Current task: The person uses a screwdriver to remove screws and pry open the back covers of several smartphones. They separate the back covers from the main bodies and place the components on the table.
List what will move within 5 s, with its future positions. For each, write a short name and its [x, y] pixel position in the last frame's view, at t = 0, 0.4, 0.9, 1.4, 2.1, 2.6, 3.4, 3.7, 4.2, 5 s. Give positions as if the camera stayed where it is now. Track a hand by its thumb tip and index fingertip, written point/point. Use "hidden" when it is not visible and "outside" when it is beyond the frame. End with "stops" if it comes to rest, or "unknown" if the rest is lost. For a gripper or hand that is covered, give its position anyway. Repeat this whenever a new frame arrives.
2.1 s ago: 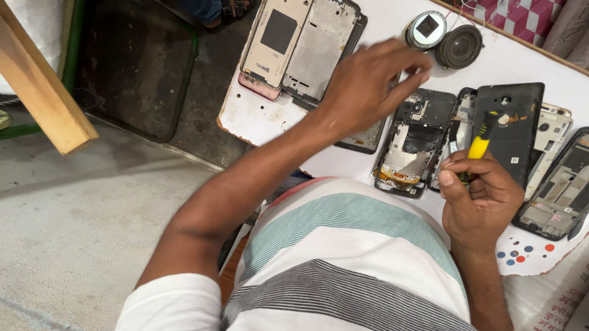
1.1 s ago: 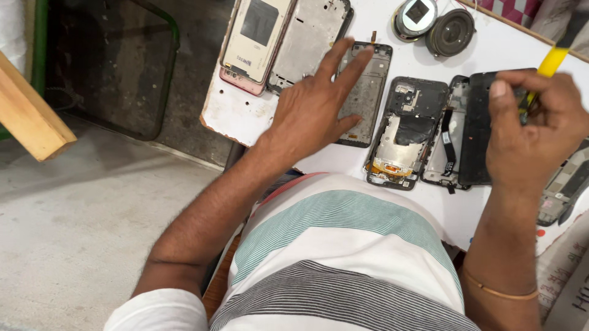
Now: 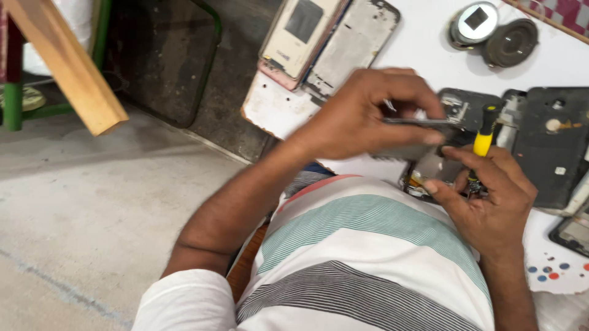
dirty grey phone display frame: [416, 136] [504, 153] [505, 153] [499, 151] [483, 146] [473, 146] [482, 147] [482, 148] [481, 148] [472, 151]
gold phone back cover: [300, 28] [281, 34] [319, 38] [331, 48] [324, 55] stops
pink phone back cover: [278, 75] [266, 73] [341, 6] [343, 5] [342, 60] stops
silver phone frame with black rim: [352, 48] [354, 57] [365, 60] [375, 64] [380, 63] stops
left hand: [436, 143]/[438, 126] [378, 56]/outside [346, 72]/[325, 23] [352, 83]/[334, 26] [402, 137]/[398, 77] [426, 157]/[438, 132] [415, 129]/[434, 110] [412, 129]/[434, 107] [413, 129]/[436, 109] [431, 155]/[437, 139]
right hand: [432, 179]/[455, 158] [490, 175]/[483, 181] [504, 173]/[492, 163] [496, 175]/[486, 167] [493, 173]/[476, 160] [476, 172]/[461, 161] [490, 173]/[476, 159] [489, 174]/[475, 160] [490, 174]/[474, 162] [492, 171]/[469, 157]

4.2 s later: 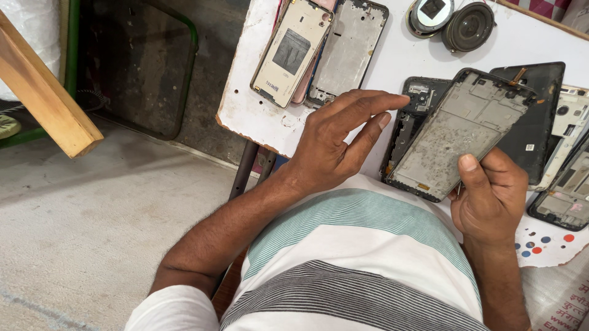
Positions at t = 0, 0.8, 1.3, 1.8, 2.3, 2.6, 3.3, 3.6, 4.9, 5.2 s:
dirty grey phone display frame: [458, 134] [448, 138] [446, 137] [447, 102] [453, 110] [443, 116] [438, 113] [446, 113] [429, 142] [428, 143]
left hand: [384, 122]/[404, 101] [407, 147]/[413, 129] [409, 140]/[415, 126] [414, 113]/[418, 95] [415, 118]/[420, 98] [407, 117]/[413, 102] [405, 121]/[407, 104] [410, 123]/[413, 104] [427, 100]/[447, 82] [419, 107]/[445, 97]
right hand: [468, 160]/[453, 148] [470, 157]/[447, 144] [486, 149]/[451, 141] [475, 158]/[448, 159] [459, 165]/[436, 161] [446, 169]/[422, 164] [456, 170]/[430, 168] [463, 167]/[434, 163] [443, 182]/[431, 186] [442, 184]/[433, 187]

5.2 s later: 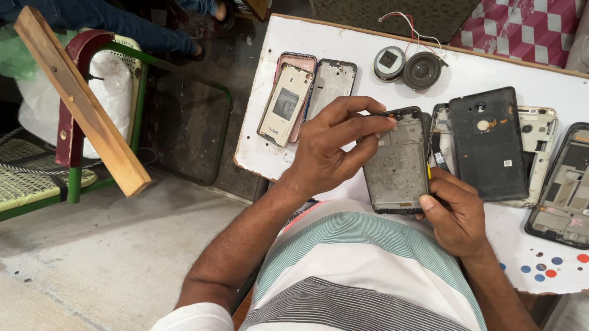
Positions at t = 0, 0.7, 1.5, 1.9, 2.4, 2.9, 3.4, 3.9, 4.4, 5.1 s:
dirty grey phone display frame: [396, 162] [390, 166] [389, 167] [392, 160] [394, 160] [394, 160] [394, 160] [392, 163] [385, 174] [393, 168]
left hand: [374, 132]/[388, 122] [379, 127]/[384, 110] [374, 135]/[386, 124] [380, 135]/[388, 108] [382, 135]/[388, 106] [380, 135]/[387, 106] [363, 120]/[386, 105] [371, 120]/[384, 110] [355, 139]/[358, 126] [365, 137]/[371, 120]
right hand: [422, 198]/[417, 203] [421, 197]/[415, 199] [421, 195]/[415, 196] [430, 191]/[417, 196] [434, 191]/[418, 195] [433, 189]/[419, 197] [435, 190]/[423, 199] [433, 191]/[421, 199] [428, 194]/[420, 187] [442, 189]/[422, 184]

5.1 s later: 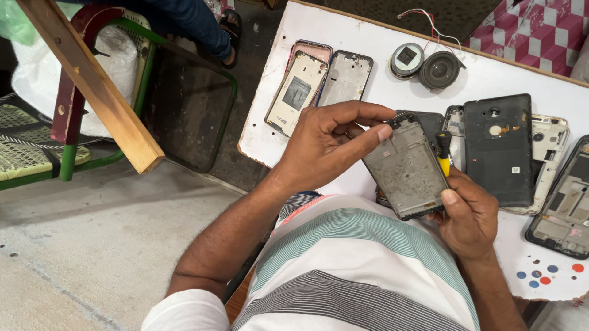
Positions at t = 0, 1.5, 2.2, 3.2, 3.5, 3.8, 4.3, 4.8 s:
left hand: [384, 134]/[390, 118] [383, 139]/[386, 120] [383, 131]/[385, 124] [372, 123]/[378, 118] [372, 125]/[378, 121] [381, 141]/[384, 125] [378, 135]/[372, 124] [373, 138]/[366, 122]

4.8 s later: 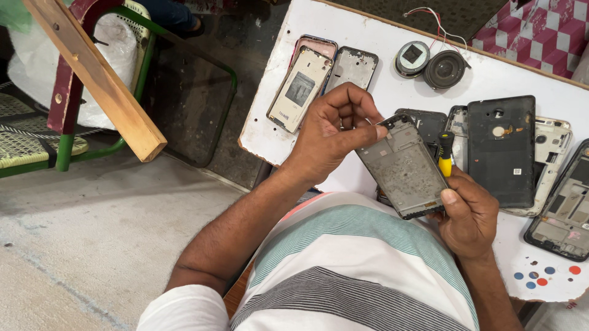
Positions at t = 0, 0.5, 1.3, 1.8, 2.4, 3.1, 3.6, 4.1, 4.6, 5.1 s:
yellow and black screwdriver: [445, 166] [443, 167] hidden hidden [506, 154] [513, 240] [497, 237] [508, 186] [508, 187] [514, 191]
dirty grey phone display frame: [401, 168] [400, 168] [434, 136] [432, 135] [407, 122] [419, 124] [418, 124] [436, 155] [434, 165] [432, 159]
left hand: [380, 132]/[373, 116] [381, 131]/[369, 117] [395, 129]/[402, 102] [395, 133]/[408, 124] [399, 143]/[399, 118] [413, 169]/[406, 117] [407, 170]/[403, 126] [413, 193]/[416, 147] [418, 199]/[426, 149] [419, 194]/[424, 147]
right hand: [448, 193]/[431, 188] [446, 194]/[430, 192] [469, 187]/[441, 172] [457, 189]/[434, 181] [481, 183]/[477, 159] [466, 216]/[481, 208] [456, 201]/[469, 199] [460, 190]/[466, 186] [468, 201]/[471, 195] [477, 204]/[478, 200]

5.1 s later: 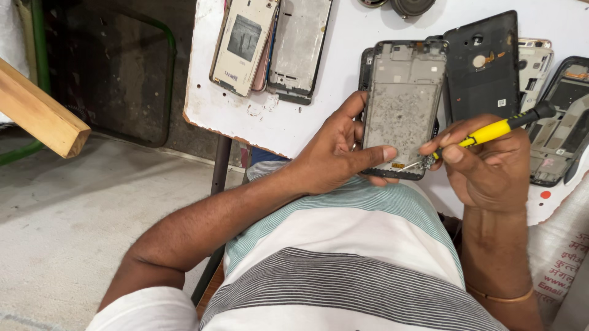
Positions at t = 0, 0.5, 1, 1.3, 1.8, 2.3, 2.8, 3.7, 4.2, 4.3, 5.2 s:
yellow and black screwdriver: [490, 132] [504, 154] [491, 136] [496, 146] [473, 204] [462, 198] [469, 198] [473, 201] [523, 167] [460, 158] [486, 157]
dirty grey phone display frame: [403, 109] [399, 98] [409, 107] [405, 106] [386, 78] [379, 70] [379, 67] [378, 68] [374, 67] [380, 67] [375, 60]
left hand: [392, 151]/[393, 97] [389, 144]/[384, 94] [391, 153]/[391, 97] [391, 151]/[392, 98] [386, 130]/[377, 81] [376, 116]/[369, 72] [379, 119]/[369, 67] [377, 123]/[367, 67] [381, 125]/[375, 72] [384, 132]/[377, 74] [374, 117]/[366, 66]
right hand: [453, 151]/[453, 147] [452, 151]/[461, 144] [444, 150]/[447, 145] [448, 157]/[452, 151] [426, 177]/[441, 172] [424, 163]/[442, 157] [429, 164]/[446, 159] [430, 170]/[445, 164] [480, 154]/[472, 147] [425, 138]/[439, 125] [453, 145]/[452, 144]

